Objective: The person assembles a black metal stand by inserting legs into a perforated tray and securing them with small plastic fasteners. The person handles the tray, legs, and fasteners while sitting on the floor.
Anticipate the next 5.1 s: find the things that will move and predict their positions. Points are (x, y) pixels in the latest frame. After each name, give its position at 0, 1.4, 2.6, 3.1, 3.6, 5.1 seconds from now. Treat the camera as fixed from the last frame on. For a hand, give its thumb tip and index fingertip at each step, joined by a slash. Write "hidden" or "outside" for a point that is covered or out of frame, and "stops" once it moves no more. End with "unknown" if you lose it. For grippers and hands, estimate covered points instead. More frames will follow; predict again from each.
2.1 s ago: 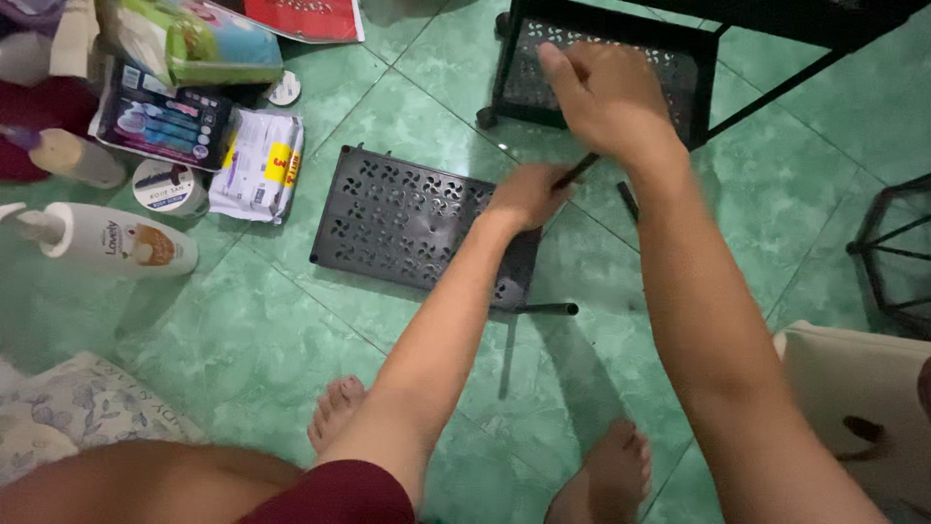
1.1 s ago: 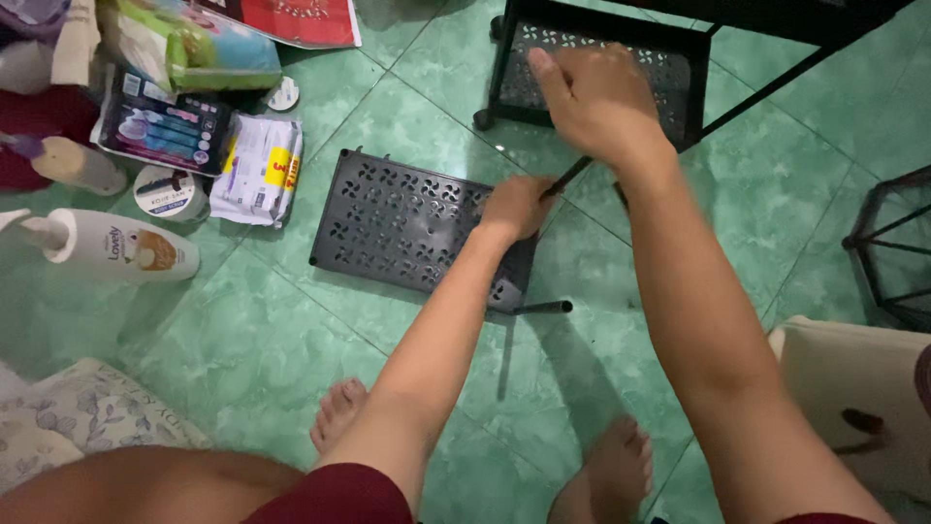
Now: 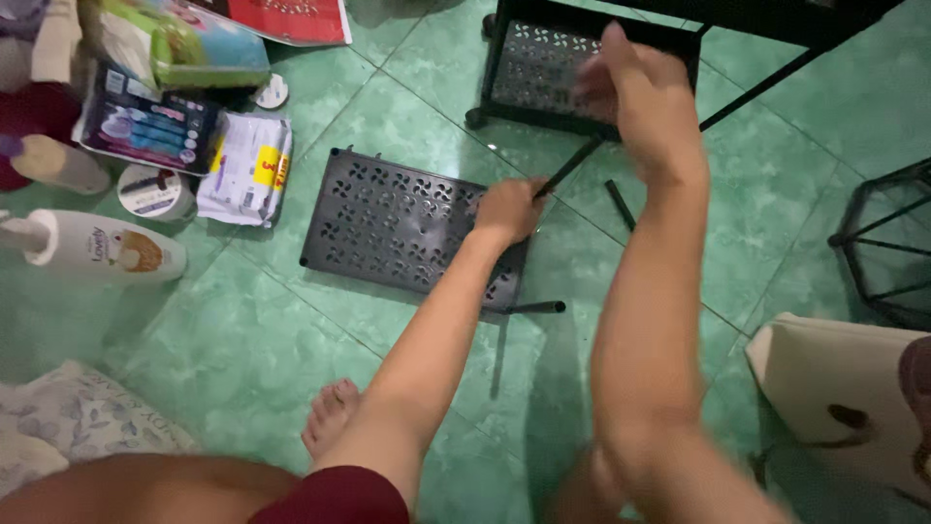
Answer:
black perforated tray: (417, 230) (436, 234) (432, 217) (432, 211) (434, 209) (445, 207)
black metal leg tube: (575, 162) (598, 171) (592, 170) (590, 168) (593, 166) (645, 172)
black metal leg tube: hidden (334, 181) (334, 181) (334, 181) (334, 181) (292, 196)
left hand: (544, 198)/(545, 184) (544, 231)/(542, 192) (537, 224)/(547, 191) (535, 228)/(546, 192) (543, 228)/(551, 198) (290, 207)/(282, 205)
right hand: (613, 39)/(583, 74) (618, 118)/(596, 161) (615, 117)/(594, 159) (596, 127)/(604, 168) (608, 132)/(632, 159) (789, 146)/(751, 179)

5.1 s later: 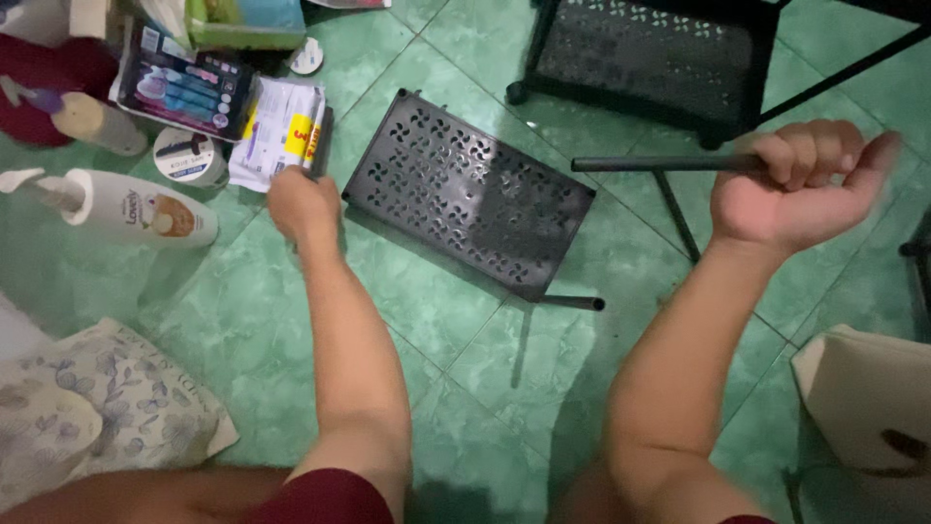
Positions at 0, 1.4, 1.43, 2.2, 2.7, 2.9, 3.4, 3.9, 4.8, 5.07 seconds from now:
black metal leg tube: (706, 163) (719, 131) (721, 131) (694, 151) (694, 163) (678, 158) (644, 156) stops
black metal leg tube: (314, 172) hidden hidden (565, 156) (544, 164) (540, 167) (534, 171) stops
left hand: (317, 179)/(310, 177) (568, 127)/(555, 165) (569, 127)/(556, 165) (559, 184)/(550, 185) (548, 182)/(544, 191) stops
right hand: (893, 143)/(837, 181) (787, 108)/(725, 125) (788, 109)/(726, 126) (670, 153)/(673, 151) (668, 163)/(667, 163) (651, 169)/(654, 164) (622, 168)/(625, 159) (654, 141)/(666, 113) (658, 131)/(673, 127) (654, 136)/(661, 118)

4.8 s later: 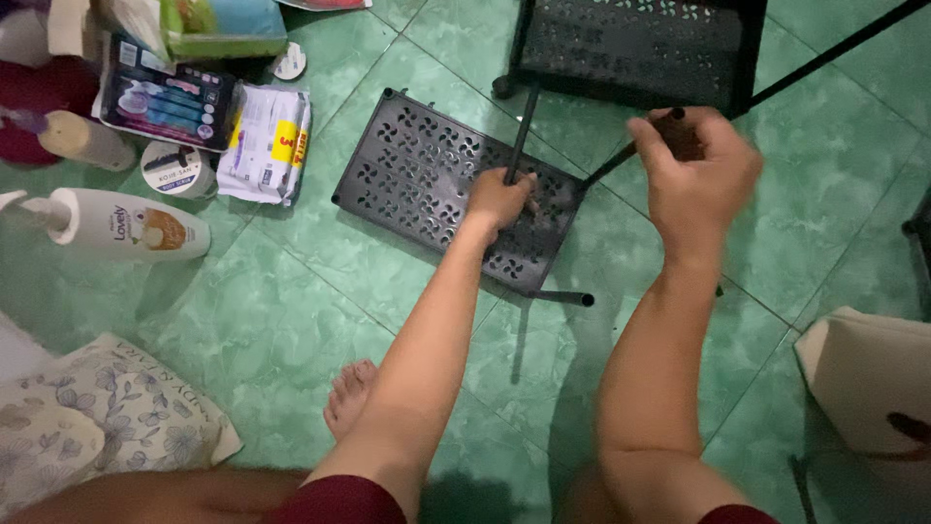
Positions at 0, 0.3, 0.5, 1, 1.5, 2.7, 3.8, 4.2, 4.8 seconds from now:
black metal leg tube: (630, 150) (624, 150) (626, 149) (628, 150) (640, 149) (648, 144) (652, 155) stops
black metal leg tube: (512, 170) (510, 171) (512, 169) (512, 169) (520, 167) (495, 157) (429, 158) (436, 158) (438, 157)
left hand: (532, 178)/(530, 192) (532, 178)/(531, 191) (532, 177)/(530, 189) (533, 175)/(530, 188) (537, 169)/(530, 188) (516, 172)/(515, 175) (461, 171)/(448, 175) (469, 174)/(445, 176) (474, 174)/(445, 176)
right hand: (641, 121)/(656, 116) (637, 126)/(642, 108) (640, 128)/(644, 108) (639, 128)/(645, 116) (680, 93)/(657, 134) (640, 78)/(643, 119) (674, 82)/(663, 131) (671, 86)/(667, 134) (674, 89)/(672, 129)

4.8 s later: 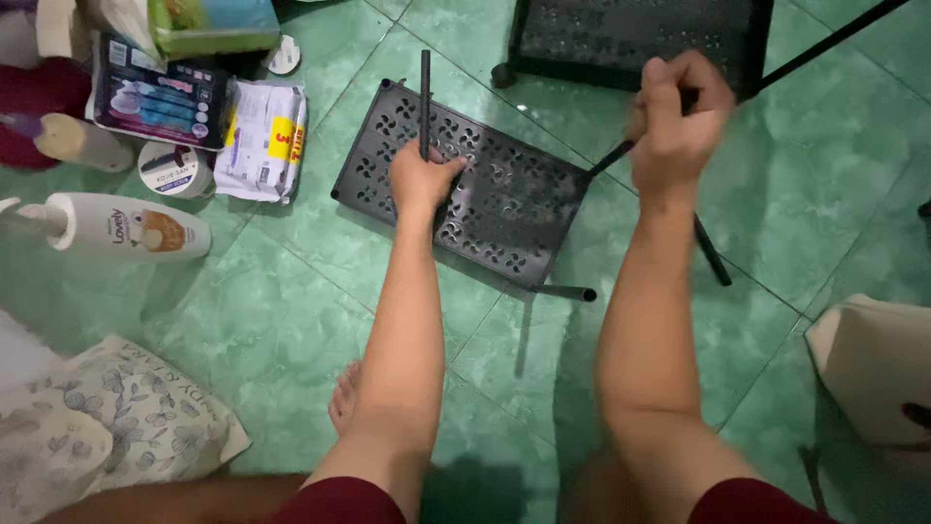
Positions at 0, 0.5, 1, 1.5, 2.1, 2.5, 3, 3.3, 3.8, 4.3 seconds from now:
black metal leg tube: (639, 140) (644, 143) (656, 141) (682, 109) (538, 144) (493, 103) (468, 92) (468, 101) (507, 51) (568, 101)
black metal leg tube: (425, 146) (429, 145) (436, 145) (437, 140) (504, 114) (483, 88) (468, 72) (474, 69) (520, 51) (579, 122)
left hand: (463, 163)/(433, 165) (466, 164)/(439, 166) (471, 164)/(443, 162) (470, 151)/(454, 155) (499, 115)/(528, 158) (492, 89)/(524, 112) (492, 91)/(502, 86) (498, 88)/(509, 67) (532, 115)/(543, 90) (573, 160)/(575, 133)
right hand: (657, 69)/(657, 112) (637, 87)/(625, 148) (655, 78)/(633, 140) (724, 75)/(683, 98) (581, 85)/(560, 97) (537, 130)/(537, 114) (484, 192)/(487, 172) (493, 217)/(498, 205) (557, 120)/(564, 100) (581, 104)/(578, 93)

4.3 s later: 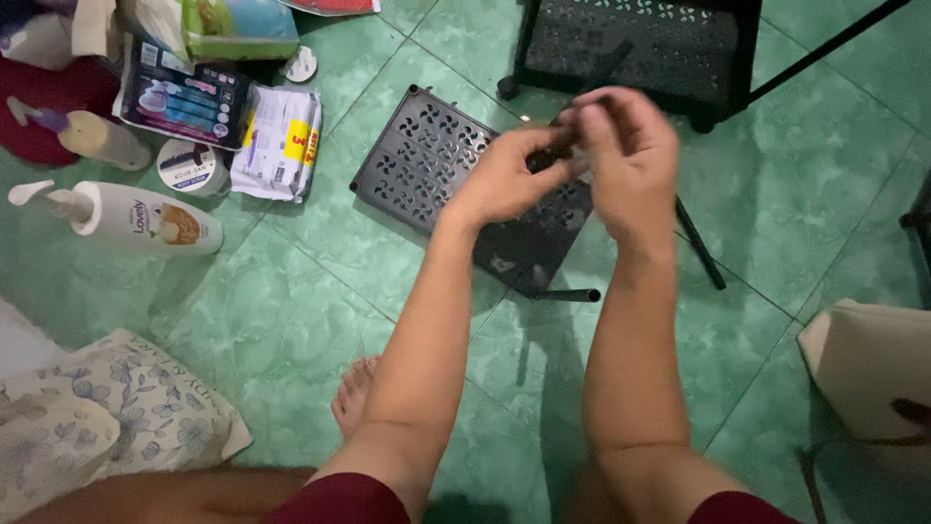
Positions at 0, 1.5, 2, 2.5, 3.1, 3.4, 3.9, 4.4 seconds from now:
black metal leg tube: (575, 109) (522, 183) (525, 180) stops
black metal leg tube: (585, 128) (667, 169) (648, 155) (650, 155) (654, 160) (651, 156) stops
left hand: (578, 164)/(581, 139) (547, 184)/(542, 191) stops
right hand: (589, 110)/(586, 101) (751, 121)/(706, 167) (698, 96)/(676, 146) (705, 98)/(688, 150) (733, 114)/(686, 142) (722, 98)/(684, 138) (705, 95)/(689, 143) (724, 100)/(677, 132)

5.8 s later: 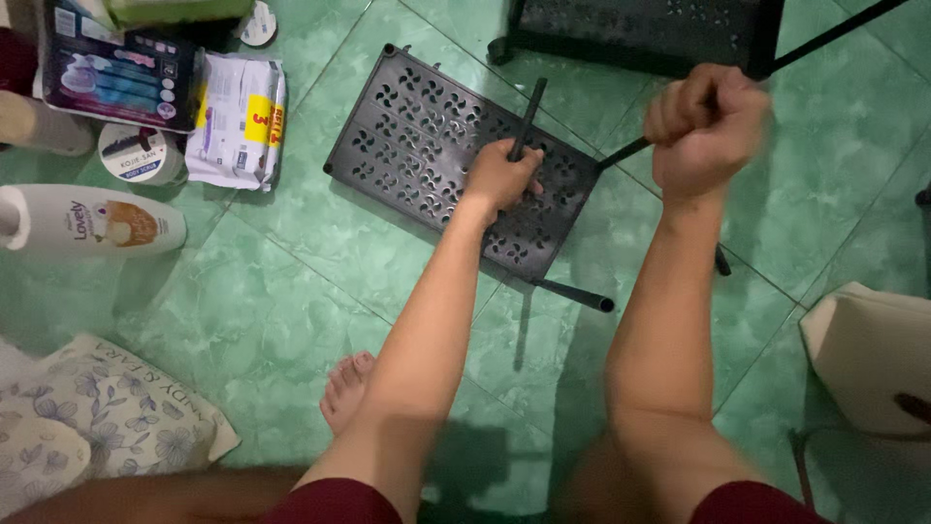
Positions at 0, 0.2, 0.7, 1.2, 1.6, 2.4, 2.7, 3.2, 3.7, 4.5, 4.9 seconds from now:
black metal leg tube: (516, 150) (517, 150) (518, 152) (517, 151) (515, 151) (513, 154) (515, 158) (514, 156) (512, 156) (521, 178) (502, 182)
left hand: (538, 152)/(535, 163) (541, 151)/(536, 163) (541, 156)/(535, 168) (540, 154)/(533, 166) (539, 153)/(532, 166) (538, 155)/(530, 169) (538, 157)/(525, 167) (537, 156)/(531, 169) (538, 153)/(530, 168) (536, 178)/(517, 165) (522, 177)/(503, 143)
right hand: (751, 81)/(707, 130) (745, 80)/(697, 130) (748, 83)/(707, 122) (741, 78)/(706, 119) (737, 76)/(712, 124) (747, 72)/(707, 118) (742, 87)/(691, 121) (743, 79)/(693, 121) (739, 74)/(691, 122) (730, 85)/(681, 118) (705, 81)/(662, 117)

